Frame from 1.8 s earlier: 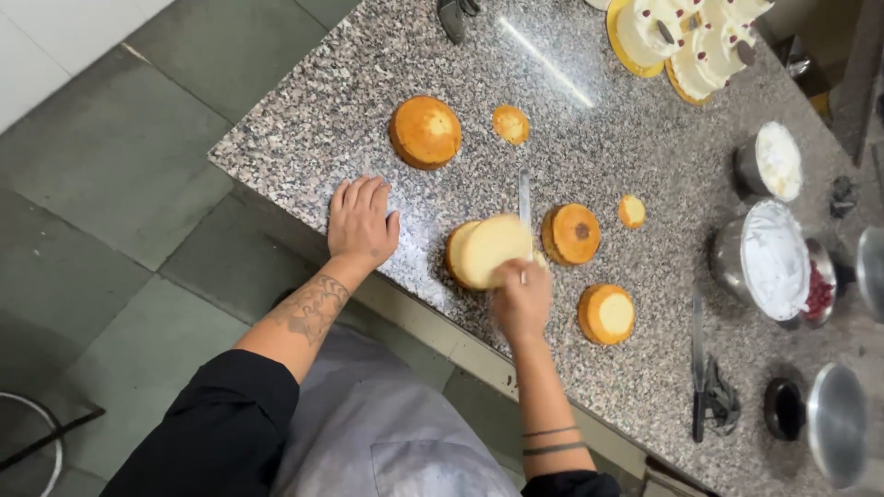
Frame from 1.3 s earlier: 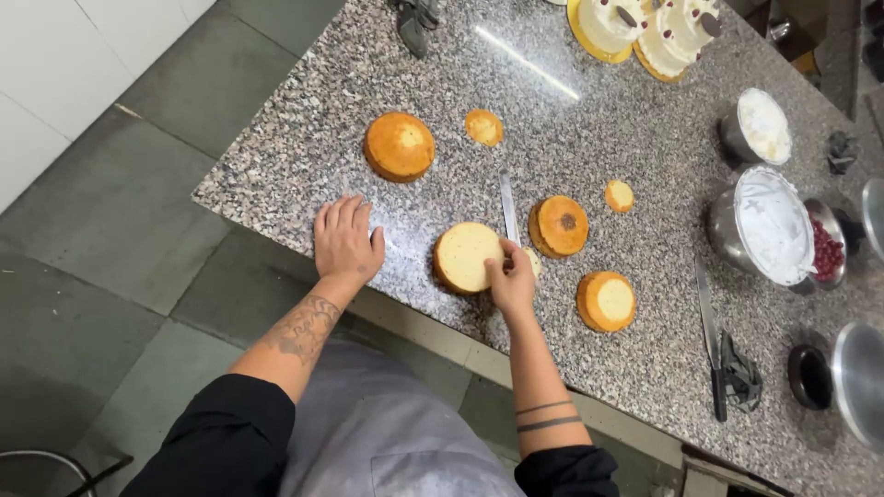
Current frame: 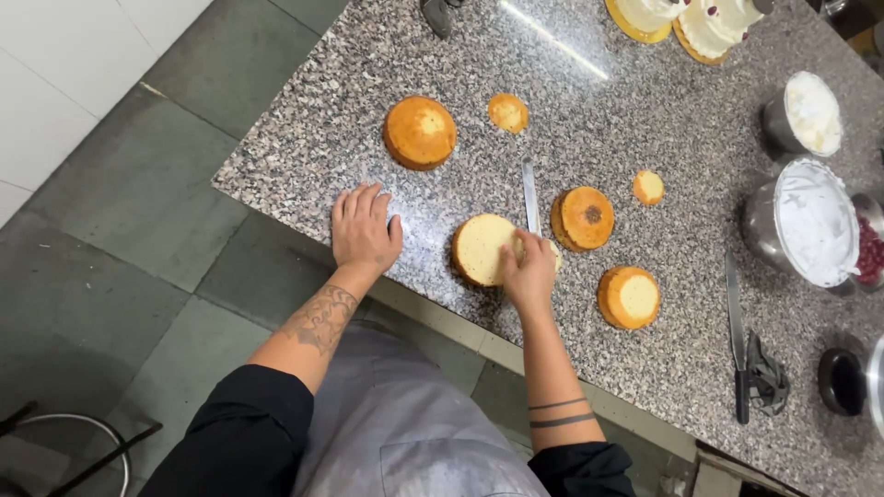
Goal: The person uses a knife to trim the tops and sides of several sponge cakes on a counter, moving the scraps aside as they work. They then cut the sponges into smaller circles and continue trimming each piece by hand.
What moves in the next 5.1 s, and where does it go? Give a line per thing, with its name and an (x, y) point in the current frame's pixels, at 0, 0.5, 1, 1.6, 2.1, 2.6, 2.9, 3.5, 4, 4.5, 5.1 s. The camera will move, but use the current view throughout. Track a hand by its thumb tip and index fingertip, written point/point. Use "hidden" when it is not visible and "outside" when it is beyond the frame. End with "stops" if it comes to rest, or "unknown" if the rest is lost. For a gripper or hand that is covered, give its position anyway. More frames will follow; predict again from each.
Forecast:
pale round sponge layer: (486, 248) (461, 248) (484, 247) (462, 261) (698, 312) (737, 308) stops
pale round sponge layer: (459, 257) (459, 260) (460, 262) (454, 295) (671, 317) (697, 321) stops
long wooden-handled knife: (533, 221) (533, 221) (533, 221) (533, 221) (533, 221) (626, 307) (630, 350) (684, 453) (522, 344) (615, 337) (602, 455)
small golden sponge cake: (583, 218) (583, 218) (583, 218) (583, 218) (583, 218) (583, 218) (583, 218) (600, 218) (486, 166) (486, 245) (499, 252)
left hand: (397, 218)/(386, 194) (395, 216)/(385, 192) (397, 217)/(387, 196) (400, 217)/(390, 202) (394, 216)/(383, 208) (395, 219)/(387, 199) (480, 229)/(474, 201) (611, 247)/(612, 194) (520, 193)/(496, 113) (474, 287)/(529, 251) (519, 246)/(514, 209)
right hand: (505, 244)/(520, 226) (461, 220)/(470, 187) (495, 249)/(531, 233) (495, 271)/(499, 263) (700, 340)/(680, 329) (532, 347)/(558, 330) (537, 384)/(541, 373) (545, 455)/(547, 450) (483, 392)/(484, 362) (546, 370)/(548, 356) (531, 455)/(510, 464)

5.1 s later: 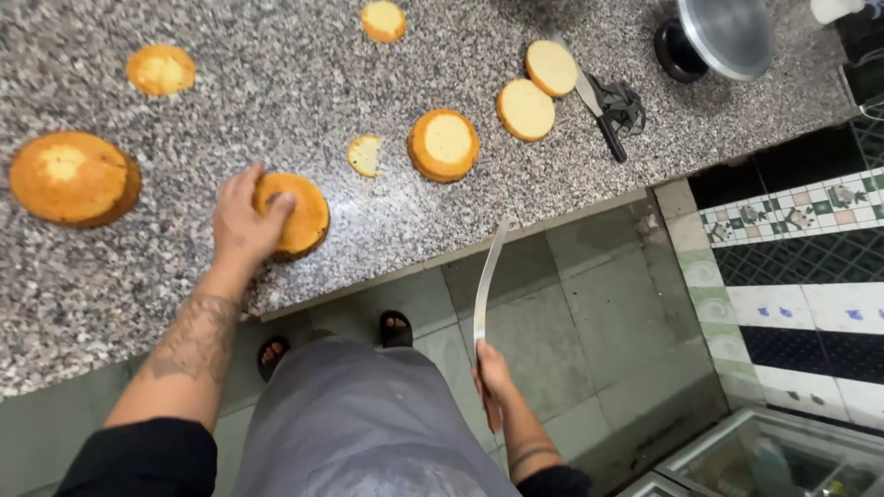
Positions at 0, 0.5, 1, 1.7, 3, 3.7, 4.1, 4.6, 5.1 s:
long wooden-handled knife: (481, 320) (539, 282) (351, 251) (332, 236) (351, 299) (404, 296) (403, 275) (379, 283) (394, 253)
small golden sponge cake: (289, 214) (288, 214) (276, 225) (271, 220) (275, 225) (268, 224) (279, 213) (285, 229) (318, 239)
thin cake top with dark spot: hidden hidden hidden hidden (272, 216) (308, 178) (390, 111) stops
left hand: (286, 200)/(252, 167) (311, 253)/(270, 182) (308, 263)/(228, 204) (302, 256)/(236, 203) (291, 262)/(194, 224) (285, 264)/(190, 229) (272, 216)/(200, 197) (288, 217)/(224, 195) (330, 231)/(296, 210)
right hand: (481, 334)/(472, 354) (505, 330)/(495, 341) (368, 281)/(372, 301) (355, 270)/(362, 291) (375, 330)/(387, 348) (423, 324)/(428, 343) (416, 310)/(415, 328) (397, 313)/(398, 332) (426, 303)/(425, 310)

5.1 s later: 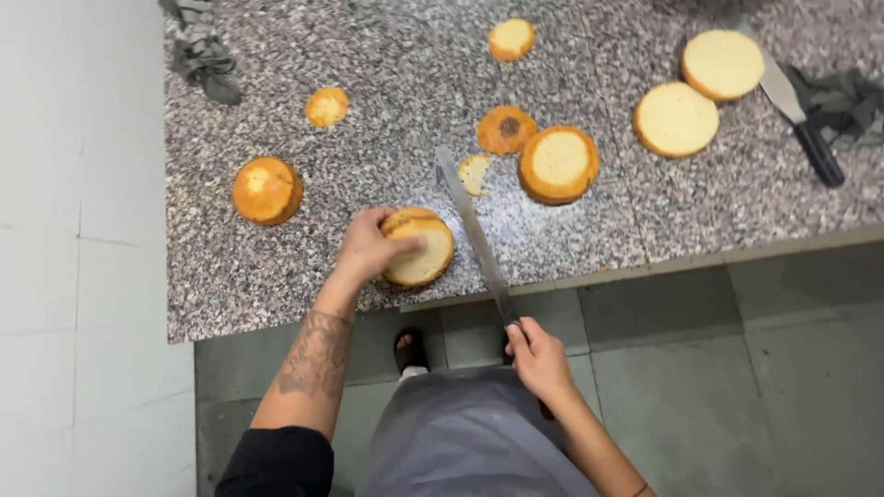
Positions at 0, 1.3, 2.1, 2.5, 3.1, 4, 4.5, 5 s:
long wooden-handled knife: (490, 269) (351, 230) (384, 255) (358, 247) (374, 255) (349, 248) (359, 248) (344, 245)
small golden sponge cake: (416, 247) (371, 213) (335, 220) (330, 213) (324, 219) (338, 219) (330, 221) (323, 220)
left hand: (421, 242)/(399, 219) (364, 242)/(364, 207) (334, 240)/(334, 207) (326, 234)/(325, 200) (326, 239)/(324, 205) (335, 242)/(335, 207) (329, 243)/(329, 206) (323, 241)/(323, 205)
right hand: (512, 327)/(512, 334) (378, 259)/(402, 251) (403, 284)/(416, 276) (386, 272)/(401, 264) (399, 282)/(412, 274) (386, 280)/(402, 270) (393, 279)/(406, 271) (381, 274)/(393, 265)

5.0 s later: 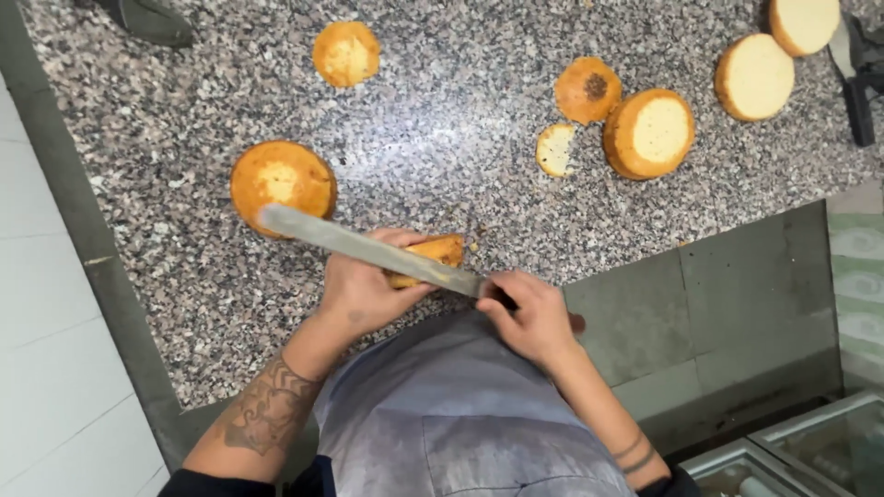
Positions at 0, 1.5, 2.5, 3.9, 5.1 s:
long wooden-handled knife: (425, 269) (424, 270) (461, 271) (489, 269) (542, 205)
right hand: (488, 303)/(496, 288) (491, 307)/(497, 294) (510, 313)/(516, 302) (522, 309)/(527, 298) (438, 307)/(443, 234)

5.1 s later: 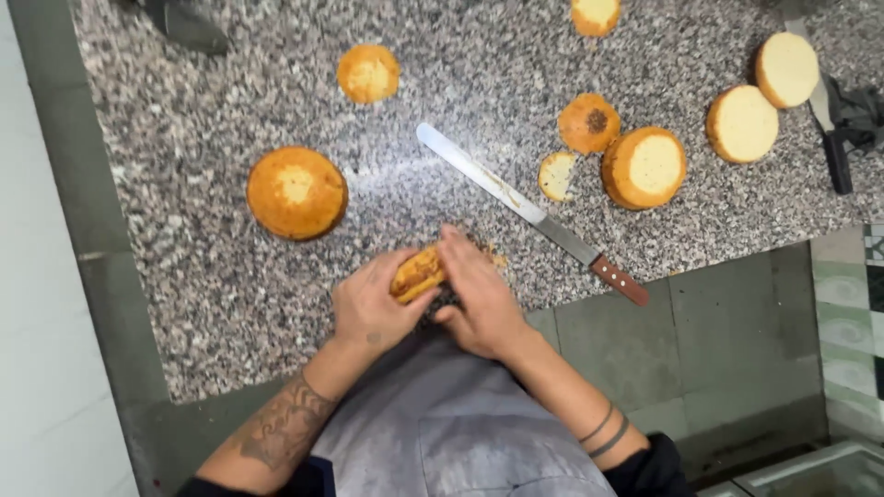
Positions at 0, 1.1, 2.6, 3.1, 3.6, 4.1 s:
small golden sponge cake: (418, 272) (425, 265) (461, 236) (419, 284) (426, 271) (445, 246)
left hand: (434, 288)/(413, 252) (444, 279)/(422, 246) (456, 262)/(441, 220) (430, 291)/(414, 247) (441, 284)/(425, 240) (442, 277)/(429, 235)
right hand: (434, 313)/(443, 244) (439, 290)/(441, 236) (433, 308)/(449, 241) (409, 332)/(420, 253) (430, 315)/(438, 247) (437, 321)/(441, 255)

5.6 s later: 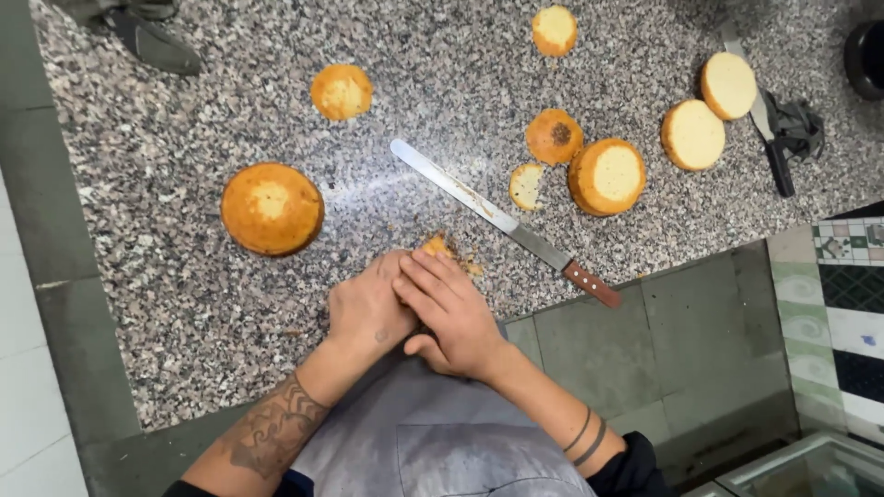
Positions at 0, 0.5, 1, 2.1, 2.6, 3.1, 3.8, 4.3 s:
small golden sponge cake: (434, 250) (417, 269) (403, 268) (415, 267) (413, 266) (413, 268) (407, 274) (401, 281)
left hand: (422, 291)/(405, 259) (424, 296)/(400, 249) (413, 293)/(386, 239) (413, 290)/(401, 249) (414, 288)/(402, 246) (411, 293)/(400, 251) (406, 299)/(395, 257) (411, 293)/(395, 251)
right hand: (413, 329)/(415, 270) (431, 284)/(438, 241) (430, 298)/(434, 242) (431, 288)/(433, 242) (432, 293)/(433, 250) (429, 310)/(426, 272) (439, 293)/(435, 263) (415, 315)/(411, 265)

